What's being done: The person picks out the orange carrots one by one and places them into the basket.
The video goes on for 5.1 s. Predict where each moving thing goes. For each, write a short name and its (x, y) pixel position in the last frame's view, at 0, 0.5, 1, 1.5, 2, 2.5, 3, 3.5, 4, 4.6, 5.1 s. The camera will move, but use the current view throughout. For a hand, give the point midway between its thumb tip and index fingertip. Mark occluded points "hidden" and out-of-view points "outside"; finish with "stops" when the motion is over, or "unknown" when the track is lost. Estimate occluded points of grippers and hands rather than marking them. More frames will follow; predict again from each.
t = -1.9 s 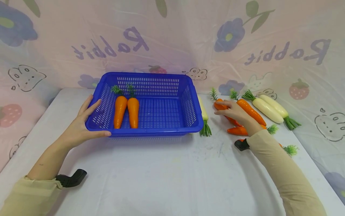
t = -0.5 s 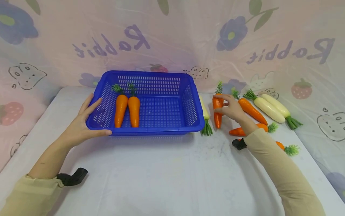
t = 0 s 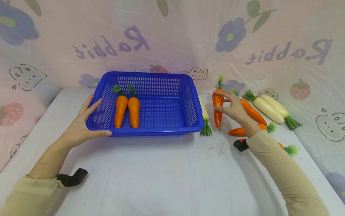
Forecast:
orange toy carrot: (218, 107) (217, 104) (214, 102) (204, 99) (195, 97) (183, 91) (170, 83) (157, 84) (150, 95) (148, 104) (147, 108)
right hand: (217, 100) (216, 97) (213, 95) (203, 91) (193, 88) (180, 82) (165, 73) (151, 75) (145, 88) (143, 97) (142, 102)

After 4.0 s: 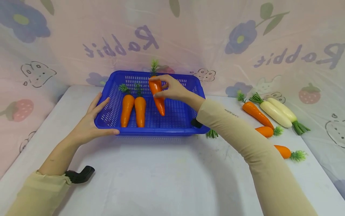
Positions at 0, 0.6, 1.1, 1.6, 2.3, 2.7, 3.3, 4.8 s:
orange toy carrot: (157, 95) (155, 104) (154, 108) (151, 111) stops
right hand: (153, 88) (150, 97) (149, 102) (149, 105) (150, 99) (152, 89) (160, 87) (202, 89)

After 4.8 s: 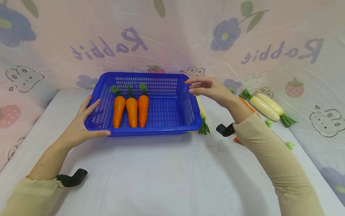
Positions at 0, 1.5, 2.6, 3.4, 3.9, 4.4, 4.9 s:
orange toy carrot: (245, 126) (245, 126) (245, 126) (239, 126) (232, 125) (226, 124) (222, 121)
right hand: (190, 87) (227, 93) (242, 108) (240, 118) (235, 114) (223, 114) (219, 112)

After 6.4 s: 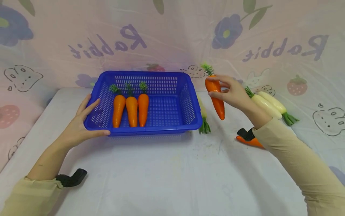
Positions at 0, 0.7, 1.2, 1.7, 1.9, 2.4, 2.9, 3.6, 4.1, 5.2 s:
orange toy carrot: (216, 97) (202, 89) (192, 84) (183, 82) (179, 80) (167, 78) (158, 83) (156, 94) (155, 101) (155, 110)
right hand: (210, 85) (196, 76) (186, 72) (176, 69) (171, 68) (159, 65) (151, 70) (151, 84) (151, 93) (151, 97)

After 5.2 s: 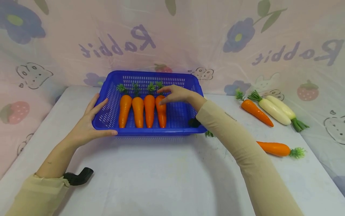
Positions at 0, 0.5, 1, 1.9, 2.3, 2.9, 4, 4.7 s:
orange toy carrot: (256, 112) (256, 112) (256, 112) (256, 112) (256, 112) (256, 112) (256, 112) (247, 113)
right hand: (158, 98) (161, 85) (170, 81) (201, 82) (213, 83) (228, 86) (240, 97) unknown

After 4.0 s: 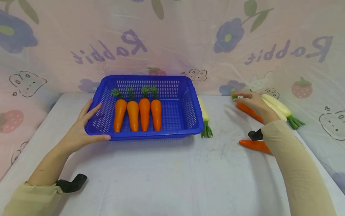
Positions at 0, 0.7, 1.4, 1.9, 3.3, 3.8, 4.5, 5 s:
orange toy carrot: (250, 112) (239, 113) (230, 113) (222, 112) hidden (205, 95) (185, 87) (172, 85)

